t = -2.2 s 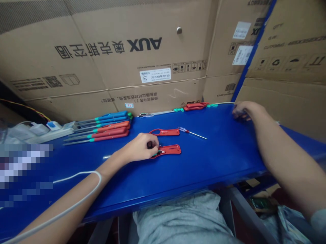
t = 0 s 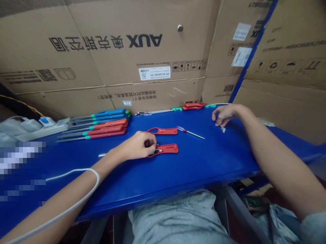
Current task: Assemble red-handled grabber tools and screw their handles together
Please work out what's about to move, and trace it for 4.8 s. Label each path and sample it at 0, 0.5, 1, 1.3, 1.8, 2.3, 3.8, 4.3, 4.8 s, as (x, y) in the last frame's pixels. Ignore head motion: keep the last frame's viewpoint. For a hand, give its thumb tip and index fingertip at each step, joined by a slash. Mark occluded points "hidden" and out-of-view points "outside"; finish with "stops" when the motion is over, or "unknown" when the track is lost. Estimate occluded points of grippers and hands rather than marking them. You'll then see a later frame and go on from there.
clear fuel cartridge with white valve: hidden (161, 130) (162, 139) (161, 135) (164, 136) (163, 139) (163, 133) (165, 135) (165, 136)

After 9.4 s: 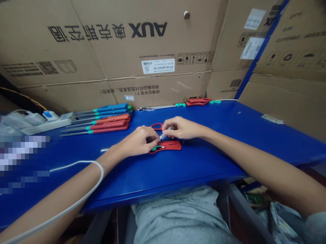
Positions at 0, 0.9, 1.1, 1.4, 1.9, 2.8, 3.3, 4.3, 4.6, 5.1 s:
clear fuel cartridge with white valve: (165, 134) (165, 135) (165, 134) (165, 138) (165, 140) (166, 142) stops
left hand: (157, 140)/(159, 144) (157, 140)/(159, 144) (156, 140)/(158, 142) (159, 148)/(157, 141) stops
right hand: (163, 134)/(164, 135) (163, 134)/(163, 136) (163, 135)/(163, 136) (163, 136)/(164, 138) (163, 142)/(166, 142) (165, 142)/(167, 142) (167, 148)/(166, 141) (171, 144)/(168, 143) stops

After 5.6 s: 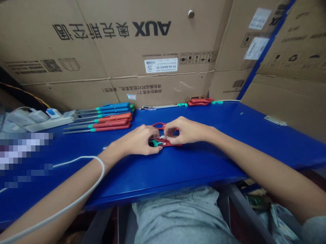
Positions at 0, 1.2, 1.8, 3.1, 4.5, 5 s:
clear fuel cartridge with white valve: (167, 138) (169, 140) (169, 140) (169, 140) (170, 134) (167, 131)
red handle half with green trigger and metal tube: (165, 143) (165, 144) (164, 143) (165, 144) (162, 138) (162, 134)
left hand: (160, 147)/(158, 142) (161, 147)/(156, 143) (161, 147)/(156, 143) (164, 141)/(159, 144) (157, 144)/(155, 136) (155, 138)/(155, 132)
right hand: (171, 140)/(166, 140) (171, 141)/(167, 142) (171, 141)/(167, 142) (170, 142)/(169, 141) (168, 137)/(168, 137) (171, 131)/(168, 136)

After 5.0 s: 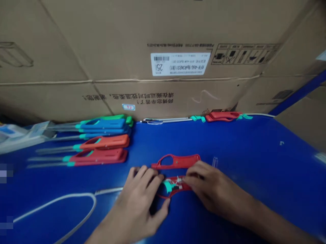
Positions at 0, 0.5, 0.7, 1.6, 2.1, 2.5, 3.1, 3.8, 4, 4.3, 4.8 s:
clear fuel cartridge with white valve: (182, 181) (184, 178) (186, 179) (194, 209) (196, 210) (191, 209) (186, 220) stops
red handle half with green trigger and metal tube: (175, 186) (174, 187) (178, 186) (180, 191) (179, 191) (177, 191) (171, 193) stops
left hand: (165, 198)/(165, 182) (166, 193)/(173, 178) (172, 194)/(179, 186) (173, 198)/(181, 190) (174, 201)/(180, 193) (170, 201)/(179, 190) (156, 209)/(157, 186) (152, 193)/(156, 191) (152, 191)/(156, 190) (154, 193)/(156, 192) (158, 192)/(159, 191)
right hand: (190, 185)/(184, 189) (190, 188)/(183, 189) (191, 186)/(184, 191) (190, 192)/(183, 192) (189, 204)/(183, 193) (188, 200)/(186, 191) (198, 174)/(193, 167) (195, 175)/(189, 168) (186, 198)/(182, 186) (183, 201)/(177, 193) (182, 201)/(177, 194)

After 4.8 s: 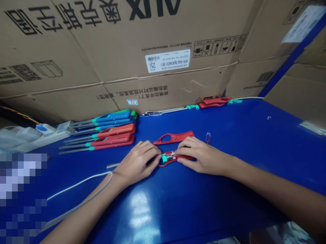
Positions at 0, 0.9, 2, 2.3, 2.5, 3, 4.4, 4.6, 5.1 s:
left hand: (160, 156)/(162, 158) (160, 155)/(161, 158) (156, 162)/(155, 161) (154, 162)/(153, 161) (154, 163)/(152, 162) (144, 159)/(143, 161) (147, 159)/(150, 158) (148, 159)/(151, 157) (151, 150)/(153, 143)
right hand: (179, 161)/(175, 158) (179, 160)/(176, 159) (179, 160)/(176, 158) (180, 160)/(176, 158) (180, 160)/(176, 158) (182, 157)/(178, 155) (192, 140)/(188, 140) (192, 136)/(188, 139) (192, 129)/(189, 132)

